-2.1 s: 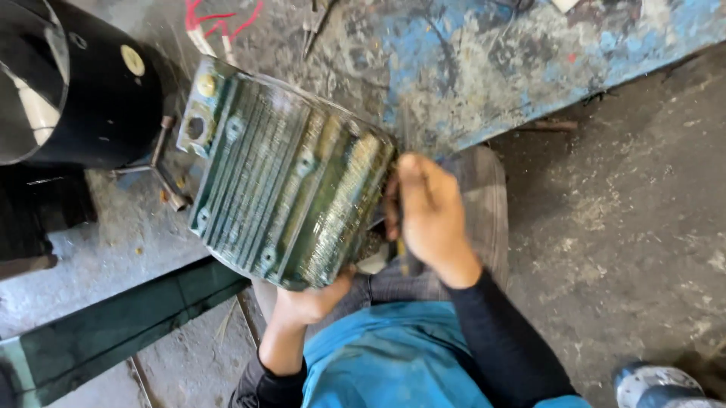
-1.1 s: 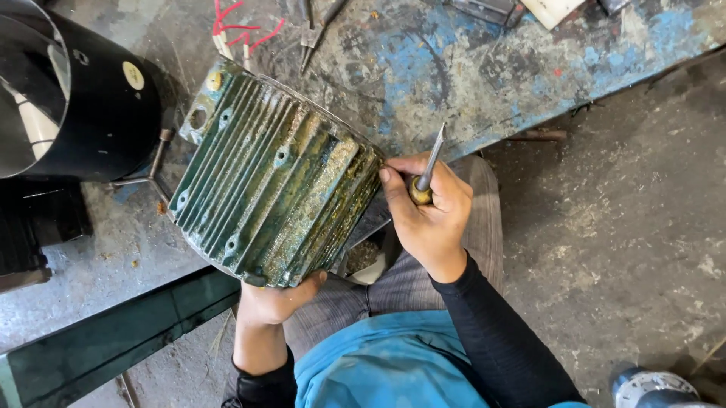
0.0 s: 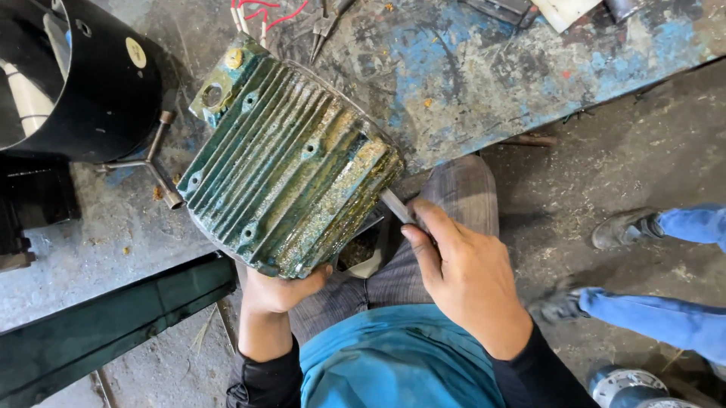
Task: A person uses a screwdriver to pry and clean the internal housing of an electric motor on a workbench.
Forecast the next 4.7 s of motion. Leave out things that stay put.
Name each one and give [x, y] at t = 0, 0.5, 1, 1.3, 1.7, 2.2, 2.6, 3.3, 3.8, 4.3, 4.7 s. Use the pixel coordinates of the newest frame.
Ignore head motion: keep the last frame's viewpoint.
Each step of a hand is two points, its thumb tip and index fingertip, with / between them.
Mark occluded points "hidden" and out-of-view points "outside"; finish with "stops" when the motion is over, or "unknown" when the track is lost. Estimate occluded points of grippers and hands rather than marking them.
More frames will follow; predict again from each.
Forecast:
yellow and black flat screwdriver: [422, 227] [410, 229] [385, 251] [402, 237] [403, 232] [364, 272] [407, 232] [358, 288] [363, 281] [400, 232] [379, 270]
left hand: [329, 264]/[325, 261] [334, 266]/[328, 243] [331, 257]/[320, 224] [330, 255]/[320, 235] [331, 259]/[319, 250] [326, 261]/[316, 238] [338, 272]/[313, 203] [314, 271]/[297, 195] [311, 275]/[288, 192] [320, 276]/[288, 194] [316, 282]/[290, 206]
right hand: [410, 232]/[415, 208] [416, 252]/[409, 204] [380, 268]/[378, 227] [402, 250]/[395, 217] [400, 247]/[398, 205] [366, 286]/[358, 247] [405, 242]/[401, 213] [354, 299]/[347, 266] [355, 293]/[353, 264] [392, 224]/[385, 205] [374, 256]/[356, 257]

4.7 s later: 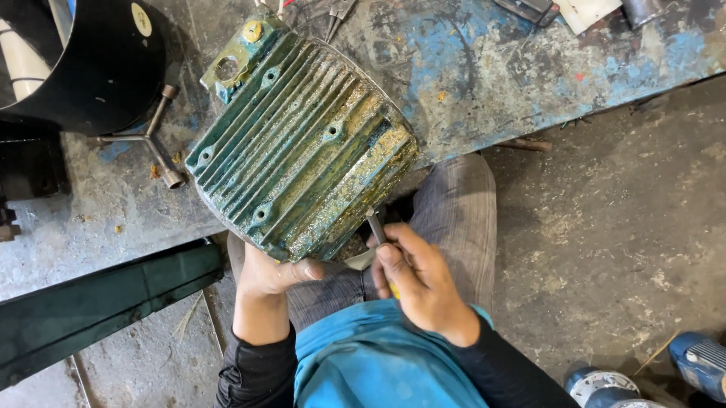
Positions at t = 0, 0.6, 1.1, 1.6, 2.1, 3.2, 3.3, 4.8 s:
yellow and black flat screwdriver: [388, 263] [370, 258] [396, 251] [401, 277] [383, 270] [410, 201] [406, 210] [394, 273]
left hand: [324, 273]/[301, 194] [329, 251]/[299, 194] [345, 242]/[318, 209] [343, 248]/[320, 209] [346, 251]/[326, 222] [335, 256]/[315, 218] [335, 256]/[317, 219] [346, 256]/[296, 201]
right hand: [384, 249]/[365, 249] [378, 227]/[369, 242] [393, 227]/[379, 232] [386, 237]/[390, 255] [389, 227]/[375, 242] [401, 200]/[392, 201] [398, 208]/[392, 218] [387, 233]/[384, 246]

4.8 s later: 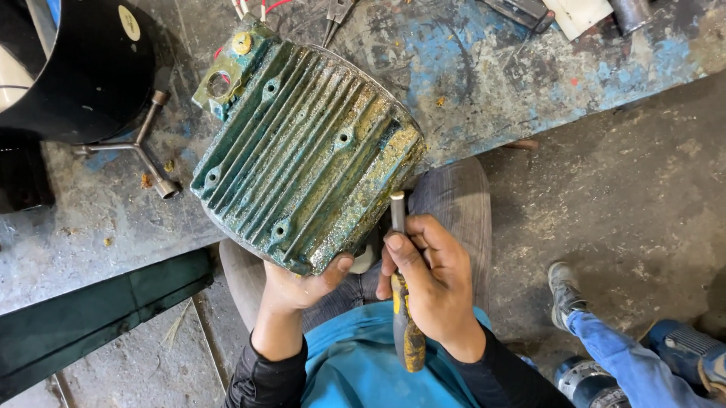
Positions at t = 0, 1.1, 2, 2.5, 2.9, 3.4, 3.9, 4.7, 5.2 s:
yellow and black flat screwdriver: [400, 280] [430, 220] [442, 212] [430, 213] [428, 232] [414, 216] [466, 223] [436, 194] [421, 205]
left hand: [346, 261]/[294, 207] [343, 261]/[321, 236] [334, 265]/[315, 239] [353, 264]/[324, 229] [359, 255]/[336, 224] [352, 244]/[326, 217] [355, 244]/[330, 213] [358, 268]/[340, 221] [349, 244]/[351, 245]
right hand: [393, 240]/[389, 252] [422, 200]/[418, 199] [428, 205]/[424, 219] [416, 197]/[417, 222] [418, 176]/[408, 199] [421, 158]/[407, 177] [453, 177]/[445, 197] [422, 174]/[421, 199] [423, 150]/[410, 172]

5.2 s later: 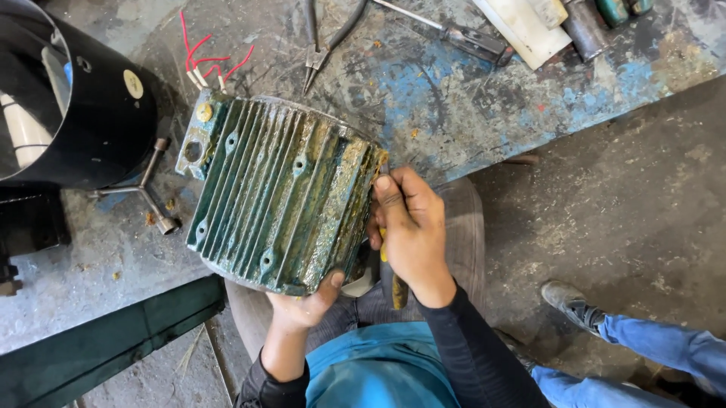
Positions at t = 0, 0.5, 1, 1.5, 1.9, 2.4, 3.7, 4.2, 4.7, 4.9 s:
green finned electric motor housing: [284, 195] [288, 194] [299, 198] [296, 198] [302, 212] [245, 165] [223, 186] stops
yellow and black flat screwdriver: [388, 232] [409, 224] [429, 207] [417, 238] [460, 169] [449, 203] [315, 309] [367, 286] [361, 260] [347, 267]
left hand: [334, 269]/[333, 270] [345, 268]/[319, 246] [338, 263]/[365, 260] [345, 266]/[367, 257] [362, 298]/[357, 271] [248, 242]/[224, 192] [292, 309]/[294, 302] [237, 308]/[206, 268] [260, 273]/[265, 296] [306, 275]/[305, 260]
right hand: [387, 180]/[376, 202] [417, 171]/[404, 191] [413, 192]/[418, 218] [399, 182]/[398, 208] [471, 108]/[460, 130] [446, 172]/[440, 189] [310, 320]/[319, 323] [366, 296]/[358, 290] [355, 262]/[354, 258] [341, 266]/[336, 271]

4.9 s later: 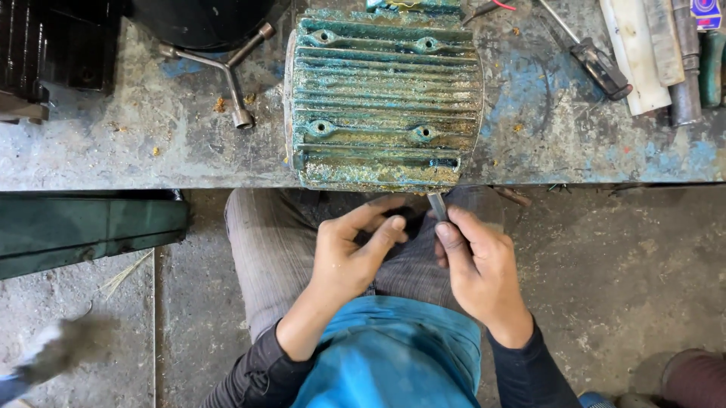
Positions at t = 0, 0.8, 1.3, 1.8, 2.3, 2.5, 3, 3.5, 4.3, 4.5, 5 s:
yellow and black flat screwdriver: [446, 227] [434, 212] [418, 256] [412, 215] [425, 211] [412, 232] [387, 263] [376, 272] [405, 272] [401, 273] [390, 281]
left hand: [401, 221]/[406, 206] [434, 203]/[426, 199] [430, 208]/[428, 204] [411, 205]/[410, 195] [422, 211]/[419, 196] [410, 225]/[414, 214] [371, 245]/[369, 250] [340, 246]/[355, 238] [363, 239]/[364, 224] [391, 263]/[399, 256] [374, 267]/[370, 266]
right hand: [441, 224]/[429, 227] [430, 214]/[424, 210] [417, 215]/[403, 230] [417, 206]/[413, 217] [423, 212]/[418, 208] [406, 234]/[401, 234] [388, 274]/[384, 266] [373, 280]/[374, 286] [400, 277]/[406, 293] [395, 278]/[393, 282] [388, 290]/[395, 300]

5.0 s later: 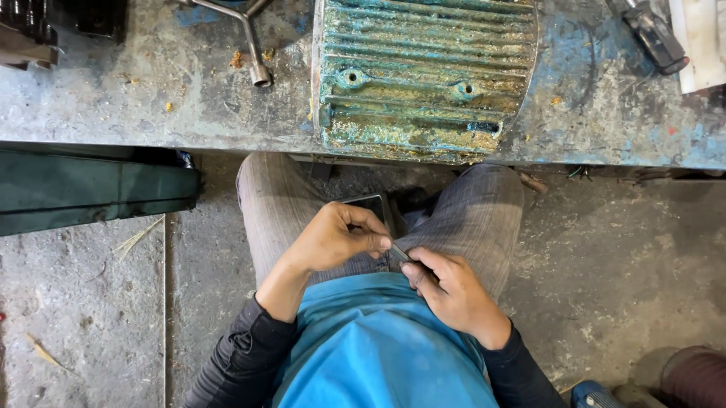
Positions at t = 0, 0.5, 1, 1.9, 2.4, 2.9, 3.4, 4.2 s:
yellow and black flat screwdriver: [407, 260] [413, 250] [464, 232] [454, 241] [476, 208] [494, 192] [498, 186] [508, 194]
left hand: [392, 244]/[388, 242] [394, 220]/[395, 225] [421, 189]/[420, 217] [493, 179]/[488, 172] [488, 188]/[489, 181] [500, 181]/[492, 174] [490, 181]/[485, 178] [463, 183]/[463, 197]
right hand: [405, 268]/[411, 279] [412, 262]/[407, 255] [461, 234]/[449, 240] [479, 211]/[469, 204] [475, 212]/[468, 206] [499, 196]/[495, 184] [507, 189]/[500, 178] [505, 196]/[492, 177]

